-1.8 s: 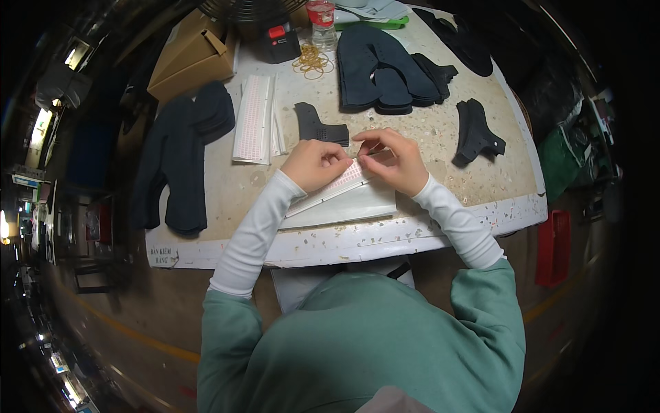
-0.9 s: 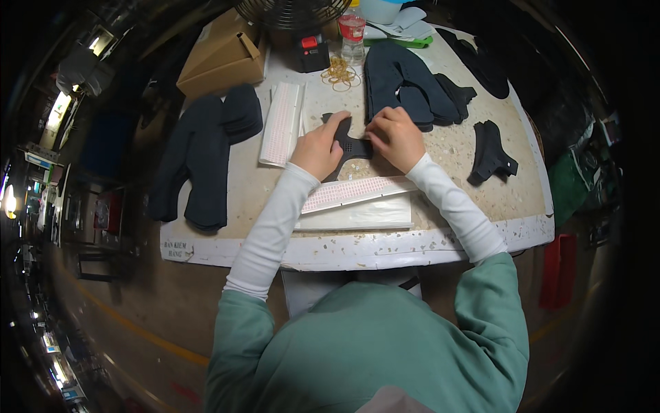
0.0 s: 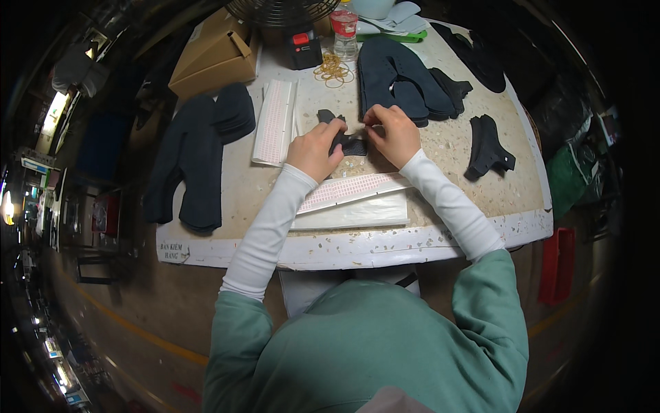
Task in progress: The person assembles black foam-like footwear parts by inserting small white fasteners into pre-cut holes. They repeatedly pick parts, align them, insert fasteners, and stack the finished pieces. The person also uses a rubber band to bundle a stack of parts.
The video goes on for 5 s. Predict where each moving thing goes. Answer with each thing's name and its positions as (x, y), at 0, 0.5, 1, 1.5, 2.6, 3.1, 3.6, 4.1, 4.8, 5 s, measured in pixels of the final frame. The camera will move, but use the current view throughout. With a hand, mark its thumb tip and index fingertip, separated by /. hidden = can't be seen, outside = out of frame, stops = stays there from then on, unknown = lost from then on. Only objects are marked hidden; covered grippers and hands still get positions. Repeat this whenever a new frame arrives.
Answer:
thin stack of black Y-shaped parts: (343, 142) (342, 143) (337, 144) (492, 108) hidden hidden hidden hidden hidden hidden
thick stack of black Y-shaped parts: (488, 149) (488, 149) (488, 149) (488, 149) (469, 111) (319, 108) (349, 128) (345, 124) (342, 126) (339, 127)
left hand: (338, 148)/(344, 130) (341, 155)/(345, 138) (328, 135)/(320, 103) (311, 121)/(315, 117) (324, 120)/(329, 111) (328, 123)/(306, 94) (354, 162)/(332, 106) (346, 155)/(323, 112) stops
right hand: (366, 130)/(368, 123) (371, 134)/(368, 125) (367, 145)/(356, 130) (508, 129)/(509, 115) (485, 107)/(496, 101) (335, 113)/(344, 79) (336, 163)/(342, 109) (342, 140)/(347, 107) (342, 83)/(343, 80) (337, 84)/(339, 80)

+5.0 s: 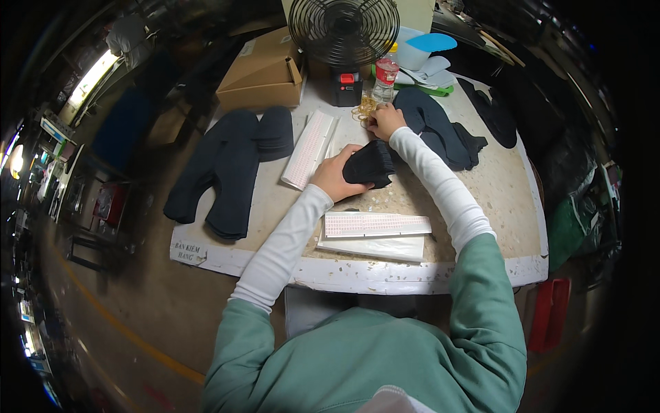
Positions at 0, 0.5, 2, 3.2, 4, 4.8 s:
thick stack of black Y-shaped parts: (368, 165) (372, 159) (368, 167) (373, 160) (381, 143) (375, 137)
yellow rubber band: (367, 121) hidden hidden hidden (425, 127) (410, 130)
left hand: (370, 188)/(360, 151) (378, 186)/(356, 140) (358, 198)/(353, 153) (370, 184)/(357, 149) (377, 152)/(374, 138) (368, 144)/(368, 131)
right hand: (369, 125)/(371, 122) (399, 123)/(375, 124) (378, 179)/(375, 147) (376, 169)/(372, 138) (409, 145)/(404, 102) (408, 139)/(385, 116)

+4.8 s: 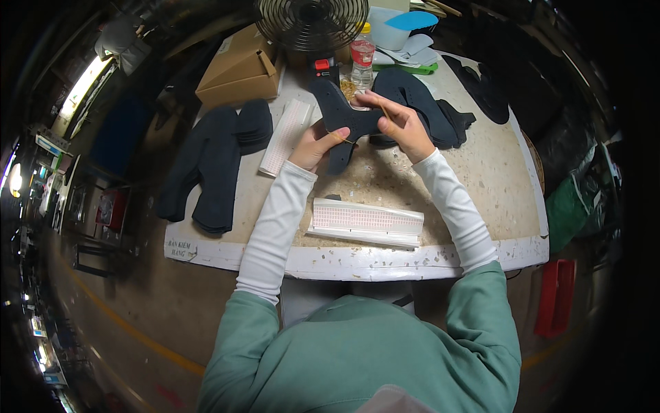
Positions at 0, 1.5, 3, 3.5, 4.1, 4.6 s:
thick stack of black Y-shaped parts: (346, 121) (345, 138) (470, 132) (522, 216) stops
white sticker sheet with red print: (366, 222) (366, 222) (366, 222) (374, 210) (415, 95) (415, 99)
yellow rubber band: (385, 110) (357, 123) (468, 147) hidden hidden (520, 213)
left hand: (343, 128)/(345, 115) (370, 156)/(366, 128) (340, 197)/(350, 160) (338, 194)/(338, 187) (245, 170)/(235, 155) (245, 116)/(251, 141)
right hand: (381, 119)/(359, 98) (362, 120)/(363, 115) (503, 136)/(494, 119) (492, 210)/(508, 179) (442, 105)/(447, 93) (370, 152)/(357, 139)

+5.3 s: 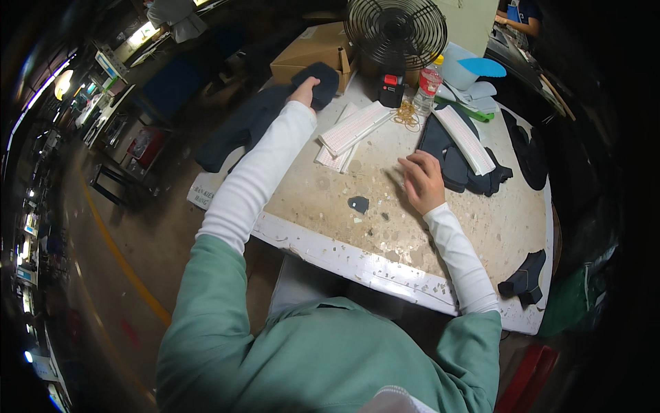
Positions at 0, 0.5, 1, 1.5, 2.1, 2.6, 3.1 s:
white sticker sheet with red print: (356, 128) (356, 128) (356, 128) (356, 128) (356, 128) (338, 124) (322, 109)
stack of black rounded shoe tongue pieces: (318, 85) (394, 180) (388, 177) (394, 177) (405, 175) (400, 169) (393, 167)
left hand: (322, 75)/(315, 81) (382, 191)/(386, 156) (385, 195)/(384, 141) (388, 195)/(386, 140) (396, 188)/(383, 152) (339, 142)/(333, 133) (321, 114)/(319, 113)
right hand: (409, 176)/(405, 160) (430, 167)/(423, 152) (397, 179)/(396, 157) (389, 193)/(405, 151) (411, 185)/(420, 152) (414, 167)/(418, 163) (391, 189)/(380, 163)

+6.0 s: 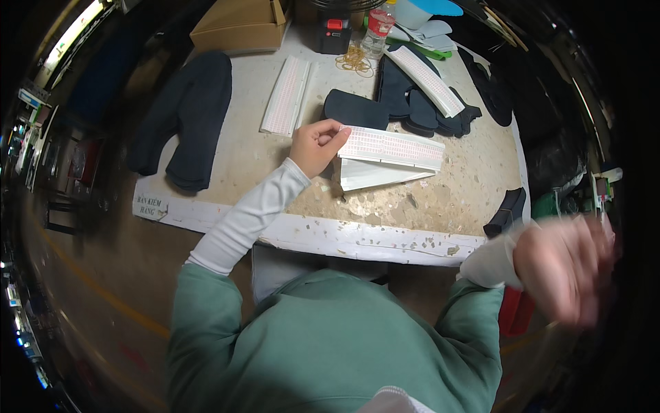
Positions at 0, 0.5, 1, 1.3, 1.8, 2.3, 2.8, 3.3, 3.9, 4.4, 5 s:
white sticker sheet with red print: (390, 155) (391, 162) (397, 165) (399, 167) (404, 170) (407, 173) (400, 178) stops
left hand: (347, 133)/(347, 136) (344, 136)/(347, 140) (348, 141)/(351, 145) (349, 144)/(354, 147) (350, 146)/(358, 155) (356, 155)/(363, 159) (364, 132)/(369, 102) (354, 109)/(365, 95) (355, 111)/(362, 94) (361, 135)/(361, 105) (357, 120)/(364, 103)
right hand: (579, 236)/(595, 212) (368, 142)/(370, 132) (369, 142)/(370, 132) (370, 147)/(369, 120) (367, 150)/(366, 115) (367, 149)/(371, 109) (380, 115)/(386, 111) (394, 104)/(397, 102) (378, 114)/(382, 106) (383, 112)/(387, 103) (377, 115)/(381, 104)

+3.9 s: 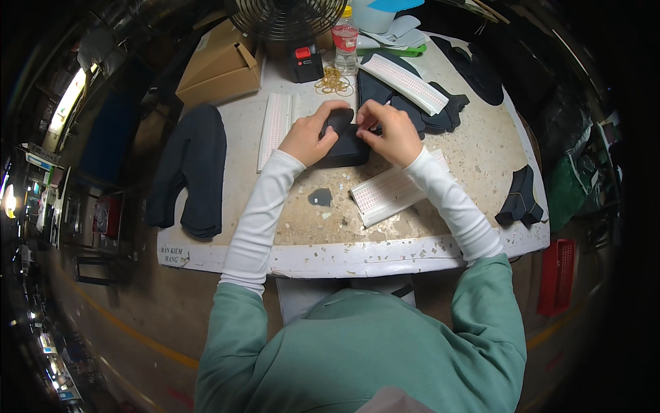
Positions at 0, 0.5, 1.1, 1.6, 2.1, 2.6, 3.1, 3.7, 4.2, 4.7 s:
stack of black rounded shoe tongue pieces: (341, 142) (341, 141) (340, 142) (340, 141) (340, 141) (339, 140) (340, 140) (342, 140) (341, 129) (397, 116)
left hand: (340, 135)/(343, 116) (351, 156)/(344, 127) (344, 142)/(347, 124) (346, 143)/(345, 120) (342, 137)/(351, 119) (343, 138)/(351, 124) (344, 143)/(351, 124) (348, 156)/(352, 133) (343, 146)/(338, 105) (344, 144)/(345, 139)
right hand: (363, 132)/(364, 122) (367, 128)/(368, 118) (363, 132)/(364, 121) (367, 137)/(354, 101) (367, 134)/(358, 96) (368, 136)/(350, 86) (373, 130)/(359, 80) (372, 121)/(365, 88) (367, 114)/(359, 108) (428, 114)/(419, 98)

